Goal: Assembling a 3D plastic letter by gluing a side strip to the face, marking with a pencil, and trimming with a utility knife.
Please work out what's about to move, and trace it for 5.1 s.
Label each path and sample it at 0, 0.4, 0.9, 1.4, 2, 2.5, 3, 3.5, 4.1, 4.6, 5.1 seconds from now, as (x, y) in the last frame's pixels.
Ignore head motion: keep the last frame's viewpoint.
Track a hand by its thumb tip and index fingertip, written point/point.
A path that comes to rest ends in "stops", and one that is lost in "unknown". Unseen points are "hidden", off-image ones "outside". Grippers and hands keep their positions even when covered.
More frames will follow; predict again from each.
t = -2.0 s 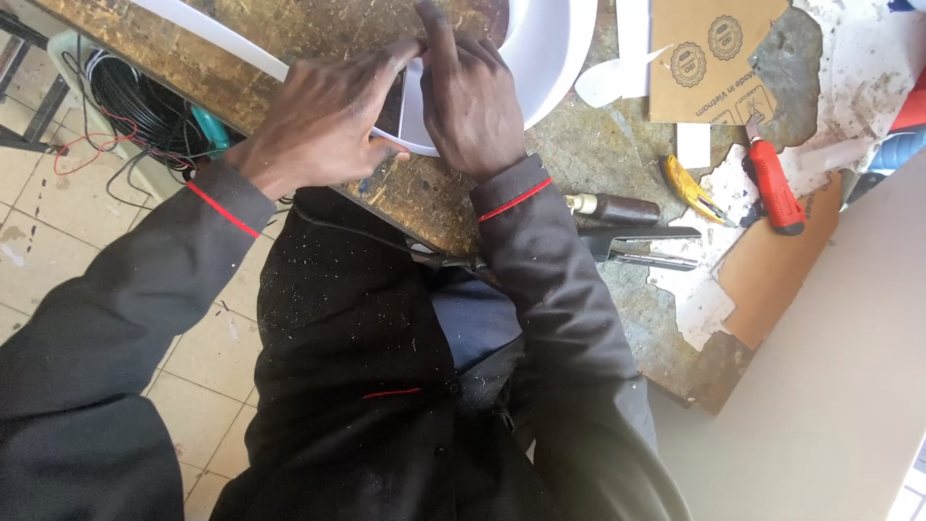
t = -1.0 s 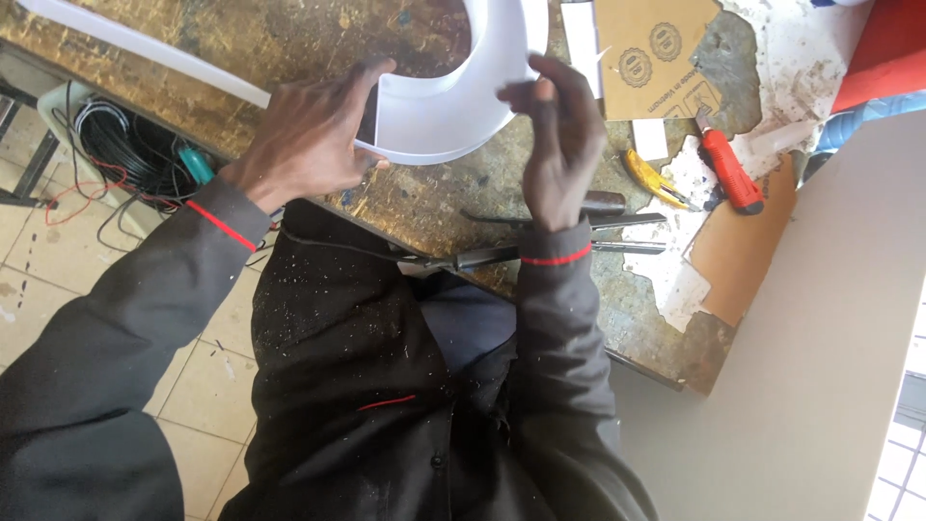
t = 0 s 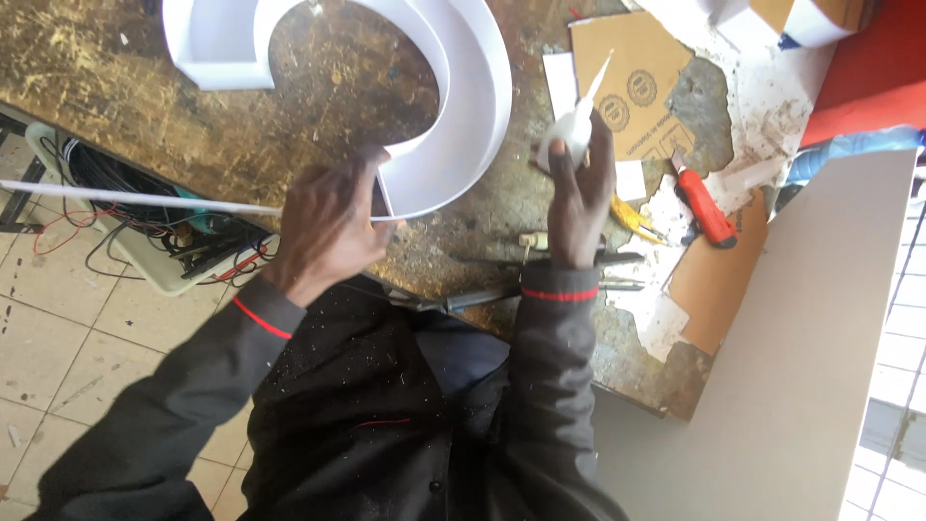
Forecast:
small translucent glue bottle: (569, 135) (521, 193) (475, 190) (472, 188) (474, 179) (470, 169) (465, 167) (461, 174) (563, 164) (529, 156) (529, 156)
brown spray bottle with thin cream nozzle: (544, 240) (544, 240) (544, 240) (544, 240) (544, 240) (544, 240) (544, 240) (544, 240) (544, 240) (544, 240) (540, 218)
left hand: (387, 216)/(387, 157) (396, 216)/(389, 154) (385, 213)/(392, 151) (379, 218)/(394, 158) (380, 210)/(392, 146) (383, 197)/(393, 154) (370, 204)/(395, 139) (374, 204)/(395, 145) (376, 207)/(392, 151) (380, 213)/(396, 144) (387, 206)/(364, 144)
right hand: (560, 141)/(582, 108) (524, 195)/(526, 177) (467, 189)/(482, 174) (462, 188)/(478, 175) (468, 179)/(482, 170) (461, 166)/(471, 164) (453, 168)/(463, 157) (445, 174)/(457, 164) (545, 173)/(586, 157) (545, 191)/(568, 143) (537, 232)/(528, 205)

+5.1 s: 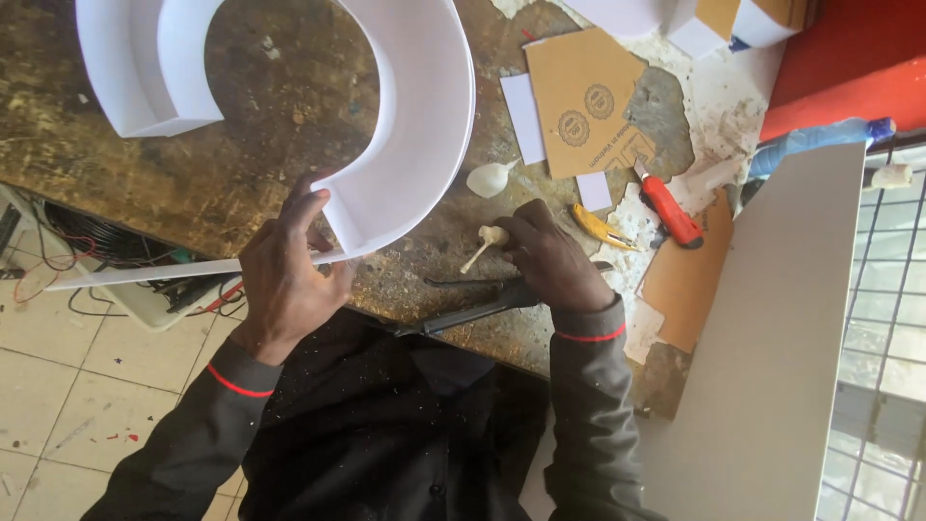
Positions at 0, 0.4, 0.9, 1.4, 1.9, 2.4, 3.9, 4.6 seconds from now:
white C-shaped plastic letter with side strip: (428, 109) (402, 119) (463, 115) (474, 108) (465, 115) (457, 115) (411, 113) (436, 136)
brown spray bottle with thin cream nozzle: (506, 237) (447, 309) (380, 334) (385, 326) (372, 345) (378, 349) (556, 360) (556, 360)
left hand: (351, 242)/(320, 190) (323, 236)/(298, 236) (310, 229)/(313, 243) (326, 231)/(323, 235) (332, 229)/(325, 233) (339, 236)/(326, 230) (337, 218)/(315, 242) (386, 292)/(343, 252)
right hand: (504, 251)/(494, 225) (420, 308)/(419, 292) (412, 272)/(370, 314) (416, 268)/(387, 307) (406, 277)/(376, 321) (415, 276)/(385, 318) (383, 282)/(442, 208) (360, 287)/(403, 222)

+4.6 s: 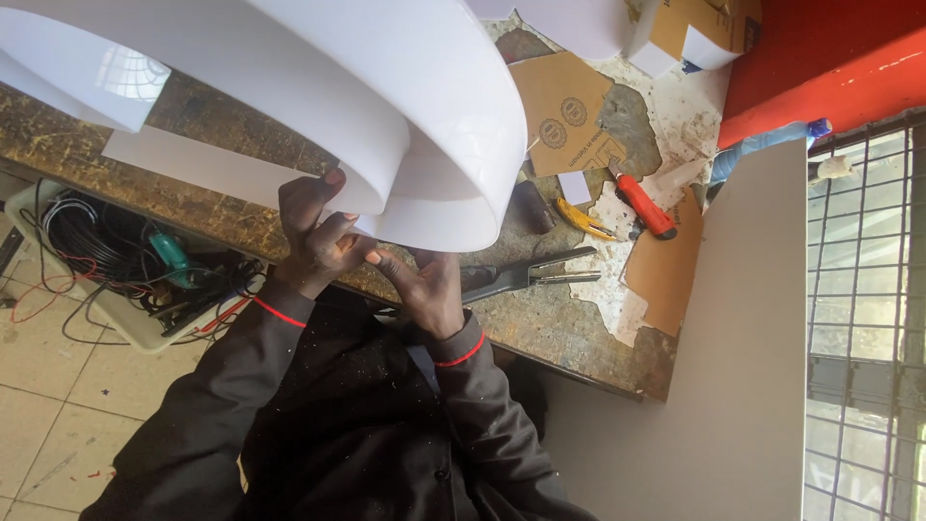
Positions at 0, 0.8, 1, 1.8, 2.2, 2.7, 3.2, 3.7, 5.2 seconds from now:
white C-shaped plastic letter with side strip: (434, 116) (504, 106) (526, 106) (412, 90) (397, 97) (398, 96) (395, 80) (382, 80) (451, 104)
brown spray bottle with thin cream nozzle: (531, 207) (531, 207) (531, 207) (531, 207) (522, 159) (548, 165) (656, 233) hidden hidden
left hand: (391, 255)/(354, 215) (386, 235)/(376, 206) (372, 198)/(385, 202) (325, 214)/(351, 173) (343, 229)/(335, 156) (359, 222)/(340, 150) (361, 214)/(342, 145) (356, 212)/(341, 148) (395, 246)/(409, 164)
right hand: (367, 255)/(405, 199) (373, 248)/(411, 192) (372, 248)/(424, 186) (391, 243)/(449, 190) (514, 192)/(529, 167) (534, 183)/(547, 162) (663, 222)/(656, 212) (465, 85)/(455, 35) (438, 222)/(437, 201)

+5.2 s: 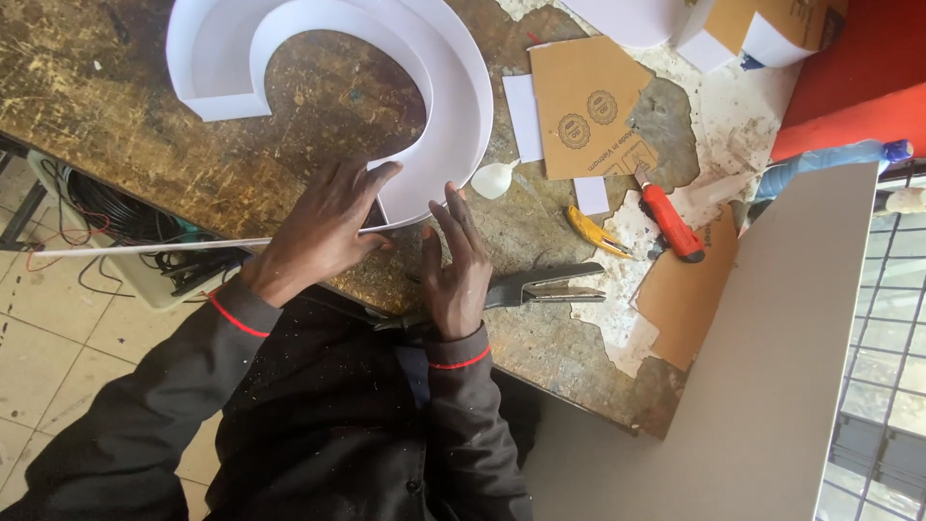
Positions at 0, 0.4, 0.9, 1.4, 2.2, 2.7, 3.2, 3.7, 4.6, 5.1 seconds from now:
white C-shaped plastic letter with side strip: (456, 94) (455, 107) (453, 111) (455, 118) (454, 107) (453, 107) (453, 101) (454, 94) (476, 102) (488, 96)
left hand: (383, 246)/(401, 159) (366, 234)/(396, 158) (383, 238)/(393, 170) (373, 236)/(392, 171) (391, 234)/(375, 145) (392, 234)/(380, 154) (394, 233)/(380, 154) (394, 237)/(380, 151) (387, 241)/(389, 154) (364, 246)/(388, 181)
right hand: (428, 227)/(429, 204) (428, 228)/(429, 205) (427, 228)/(426, 204) (431, 228)/(426, 204) (435, 224)/(430, 205) (438, 219)/(432, 204) (436, 221)/(430, 208) (434, 225)/(426, 212) (457, 283)/(462, 279) (488, 246)/(490, 237)

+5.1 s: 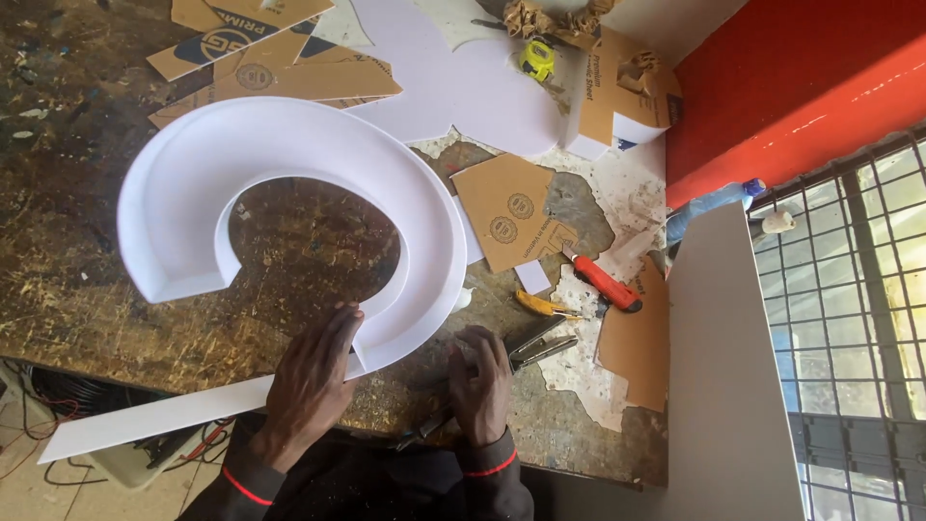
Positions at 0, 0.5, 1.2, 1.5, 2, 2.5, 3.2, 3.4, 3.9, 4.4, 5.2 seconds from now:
white C-shaped plastic letter with side strip: (427, 224) (422, 224) (416, 226) (412, 237) (413, 244) (411, 245) (406, 229) (401, 231) (398, 235) (364, 187) (349, 184)
small translucent glue bottle: (463, 298) (462, 296) (555, 250) (552, 229) (528, 231) stops
yellow utility knife: (544, 305) (544, 305) (544, 305) (544, 305) (544, 305) (527, 297) (444, 311) stops
left hand: (346, 373)/(357, 314) (353, 370)/(356, 311) (364, 355)/(354, 296) (374, 356)/(347, 288) (376, 355)/(350, 286) (371, 354)/(347, 283) (364, 359)/(343, 287) (359, 360)/(340, 290) stops
right hand: (456, 347)/(456, 338) (450, 314)/(459, 299) (548, 261)/(560, 238) (537, 239)/(548, 216) (586, 268)/(592, 249) (512, 299)/(516, 287) (445, 319)/(437, 301) (496, 223)/(510, 198) (430, 217)/(429, 198) (352, 214)/(377, 161) (334, 196)/(368, 158)

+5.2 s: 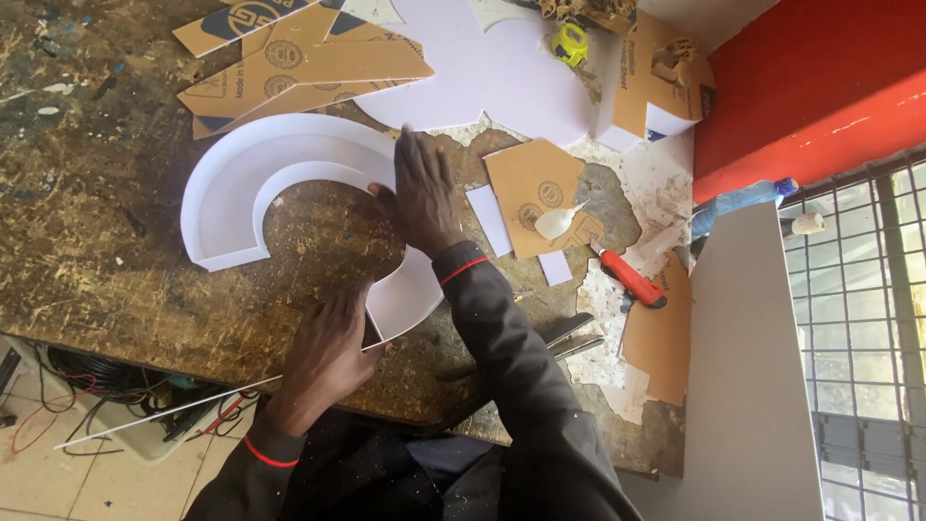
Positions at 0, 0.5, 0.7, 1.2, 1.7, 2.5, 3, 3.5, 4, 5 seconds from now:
white C-shaped plastic letter with side strip: (383, 171) (433, 230) (439, 228) (458, 228) (454, 232) (437, 212) (431, 210) stops
yellow utility knife: (476, 306) (476, 306) (473, 310) (586, 360) (536, 337) (355, 276) (377, 311) (372, 309) (391, 309) (380, 315)
left hand: (388, 343)/(370, 280) (390, 347)/(370, 281) (394, 348)/(375, 280) (420, 346)/(398, 279) (409, 351)/(396, 279) (392, 348)/(392, 281) (389, 344)/(390, 280) (389, 342)/(395, 275) stops
right hand: (366, 182)/(399, 143) (477, 299)/(471, 279) (477, 314)/(469, 292) (525, 331)/(536, 305) (473, 308)/(491, 290) (375, 319)/(371, 308) (402, 337)/(396, 330) (392, 334)/(390, 331) (413, 338)/(405, 333) (397, 332)/(397, 337)

